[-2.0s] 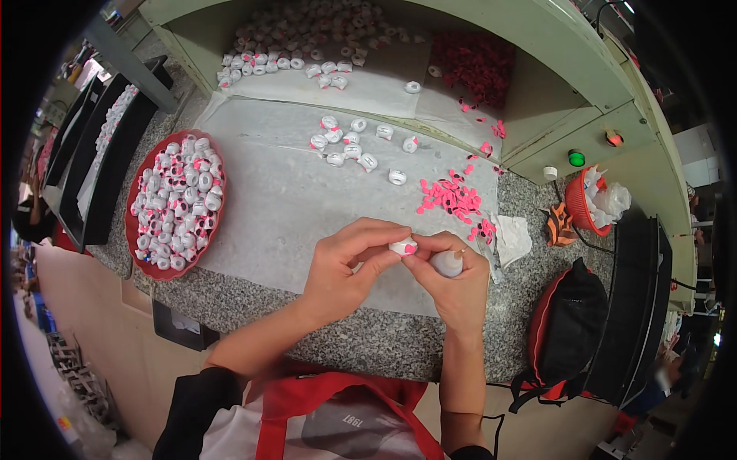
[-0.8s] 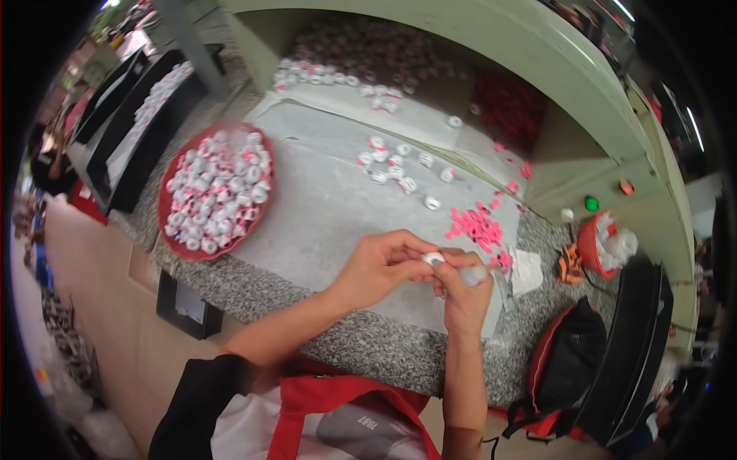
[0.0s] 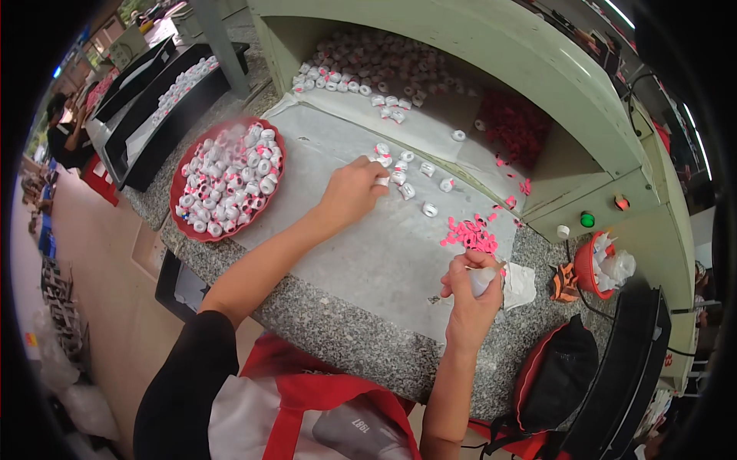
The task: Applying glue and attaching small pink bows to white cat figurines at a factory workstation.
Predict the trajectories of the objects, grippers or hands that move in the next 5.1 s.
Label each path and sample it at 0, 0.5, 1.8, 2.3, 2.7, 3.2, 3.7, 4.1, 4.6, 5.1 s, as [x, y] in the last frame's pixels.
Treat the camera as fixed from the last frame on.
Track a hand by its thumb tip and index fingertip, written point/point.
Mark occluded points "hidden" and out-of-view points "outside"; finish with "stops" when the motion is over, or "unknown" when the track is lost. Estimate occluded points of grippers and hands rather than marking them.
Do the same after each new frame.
translucent glue bottle: [480, 279] [454, 301] [457, 326] [460, 328] [492, 259] [463, 294] [457, 297] [452, 295] [463, 297] [450, 283]
white cat figurine: [382, 179] [413, 253] [414, 254] [413, 253] [413, 251] [417, 254] [420, 265] [421, 264] [422, 277] [412, 261]
left hand: [387, 191]/[386, 177] [406, 264]/[415, 239] [403, 268]/[411, 239] [401, 269]/[410, 238] [404, 266]/[412, 236] [409, 267]/[416, 246] [408, 275]/[420, 253] [410, 267]/[422, 248] [409, 287]/[415, 266] [406, 268]/[411, 251]
right hand: [456, 264]/[467, 255] [461, 318]/[483, 301] [445, 315]/[464, 303] [445, 315]/[462, 304] [482, 251]/[487, 248] [438, 278]/[442, 271] [424, 282]/[435, 273] [424, 281]/[432, 266] [425, 287]/[434, 273] [421, 268]/[423, 262]

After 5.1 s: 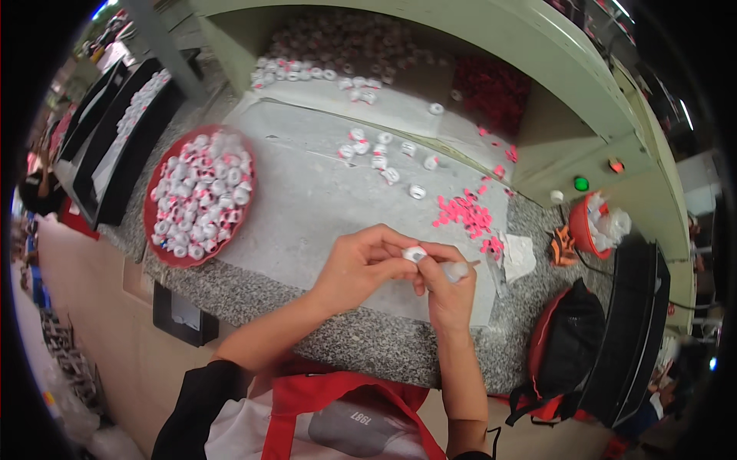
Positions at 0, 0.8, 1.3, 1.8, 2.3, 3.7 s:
translucent glue bottle: [455, 271] [469, 255] [506, 276] [474, 319] stops
white cat figurine: [347, 152] [390, 199] [425, 241] [421, 247] hidden [421, 251]
left hand: [408, 262]/[412, 243] [350, 160]/[358, 145] [417, 250]/[431, 229] [415, 262]/[416, 233] unknown
right hand: [424, 259]/[424, 252] [443, 250]/[453, 239] [494, 276]/[503, 256] [455, 308]/[474, 292] stops

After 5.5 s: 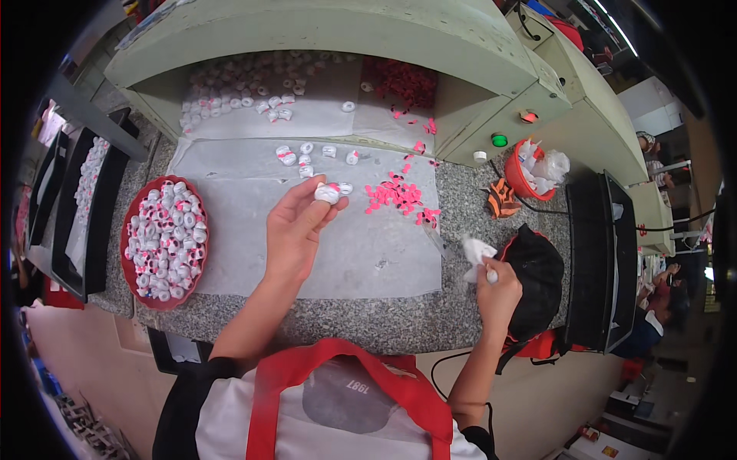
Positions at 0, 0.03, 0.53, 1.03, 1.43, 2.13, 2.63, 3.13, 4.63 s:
translucent glue bottle: [492, 275] [495, 273] [425, 224] [433, 251] [431, 288] [439, 280] [421, 239] [434, 243] [409, 253]
white cat figurine: [328, 193] [338, 197] [359, 229] [359, 227] [355, 231] [355, 229] [350, 227] [356, 232] [361, 238]
small pink plastic piece: hidden hidden hidden [404, 237] [402, 231] [402, 231] [392, 241] [385, 248] [369, 242]
left hand: [328, 207]/[326, 182] [335, 210]/[334, 185] [354, 244]/[355, 217] [350, 239]/[356, 209] [348, 246]/[350, 211] [347, 245]/[346, 213] [349, 240]/[347, 214] [352, 246]/[350, 220] [353, 244]/[358, 222]
right hand: [466, 274]/[467, 263] [476, 270]/[481, 260] [420, 225]/[424, 218] [415, 252]/[427, 228] [412, 282]/[429, 262] [421, 273]/[431, 259] [414, 242]/[422, 237] [401, 243]/[400, 237] [370, 252]/[373, 231]

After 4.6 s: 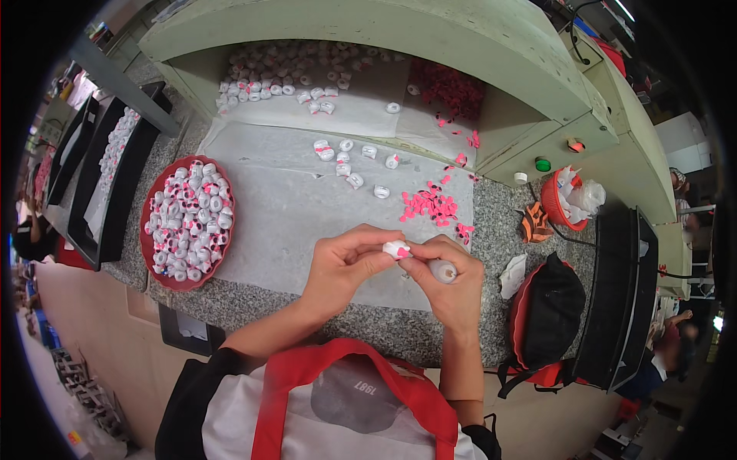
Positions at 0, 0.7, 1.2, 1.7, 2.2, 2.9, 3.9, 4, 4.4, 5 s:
translucent glue bottle: [443, 270] [396, 255] [392, 256] [445, 254] [459, 289] [450, 292] [446, 301] [452, 305] [453, 301] [457, 251]
white cat figurine: [396, 248] [349, 250] hidden hidden hidden hidden hidden hidden hidden hidden
white cat figurine: [355, 181] [355, 181] [355, 181] [373, 203] [377, 217] [380, 228] [383, 233] [382, 229] [381, 231] [362, 221]
left hand: [388, 253]/[396, 232] [341, 263]/[342, 244] [256, 183]/[257, 166] [354, 189]/[376, 185] [380, 236]/[381, 194] [382, 242]/[380, 209] [377, 244]/[380, 213] [377, 246]/[377, 212] [378, 251]/[376, 215] [364, 242]/[362, 211]
right hand: [404, 264]/[410, 243] [350, 255]/[358, 244] [359, 254]/[370, 234] [431, 263]/[453, 236] [449, 290]/[468, 262] [433, 286]/[451, 267] [428, 291]/[447, 273] [433, 294]/[452, 276] [434, 294]/[453, 276] [447, 249]/[449, 243]

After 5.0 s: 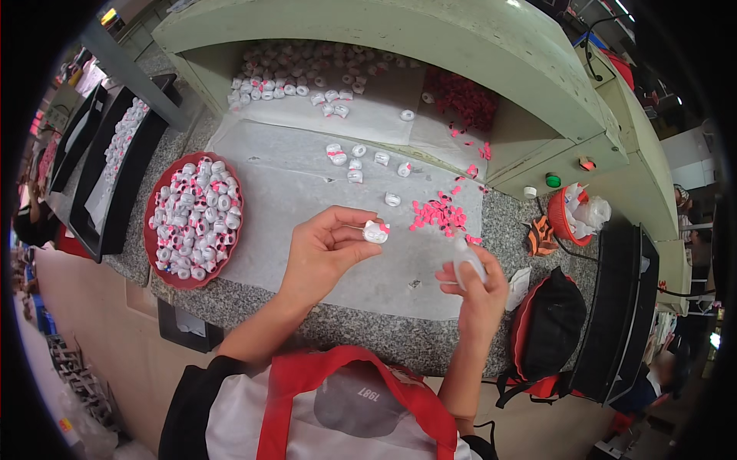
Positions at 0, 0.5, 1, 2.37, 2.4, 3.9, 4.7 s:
translucent glue bottle: [468, 264] [426, 236] [441, 274] [435, 271] [433, 275] [443, 269] [452, 324]
white cat figurine: [375, 231] [379, 237] [384, 240] [392, 248] [394, 250] hidden hidden
white cat figurine: [334, 149] [334, 149] [334, 149] [334, 149] [334, 149] [330, 147] [393, 243]
left hand: [376, 252]/[376, 221] [377, 254]/[374, 226] [381, 255]/[381, 229] [383, 253]/[389, 236] [383, 254]/[388, 237] [327, 157]/[334, 139] [384, 260]/[390, 225]
right hand: [458, 262]/[459, 257] [416, 235]/[427, 225] [407, 261]/[411, 254] [397, 267]/[404, 248] [396, 266]/[405, 248] [429, 276]/[451, 251] [432, 316]/[452, 296]

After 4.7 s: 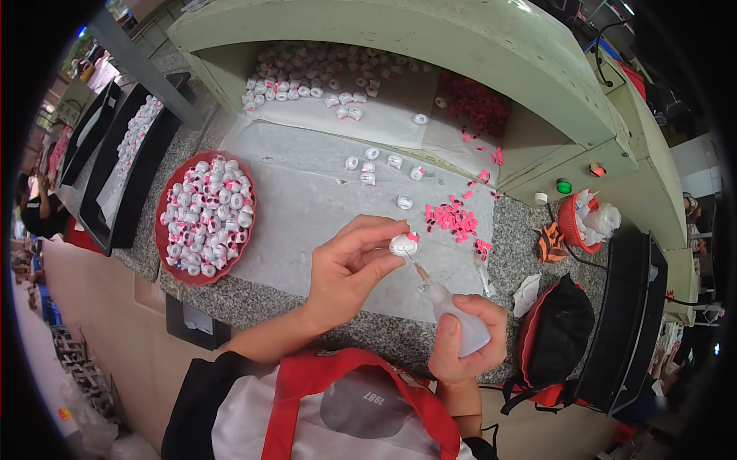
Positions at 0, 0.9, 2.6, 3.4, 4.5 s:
translucent glue bottle: [461, 324] [455, 321] [460, 323] [439, 226] [445, 273]
white cat figurine: [404, 244] [399, 240] hidden [378, 241] [394, 256]
right hand: [442, 316]/[462, 297] [437, 310]/[455, 293] [441, 313]/[461, 296] [435, 230]/[445, 221] [404, 267]/[415, 262]

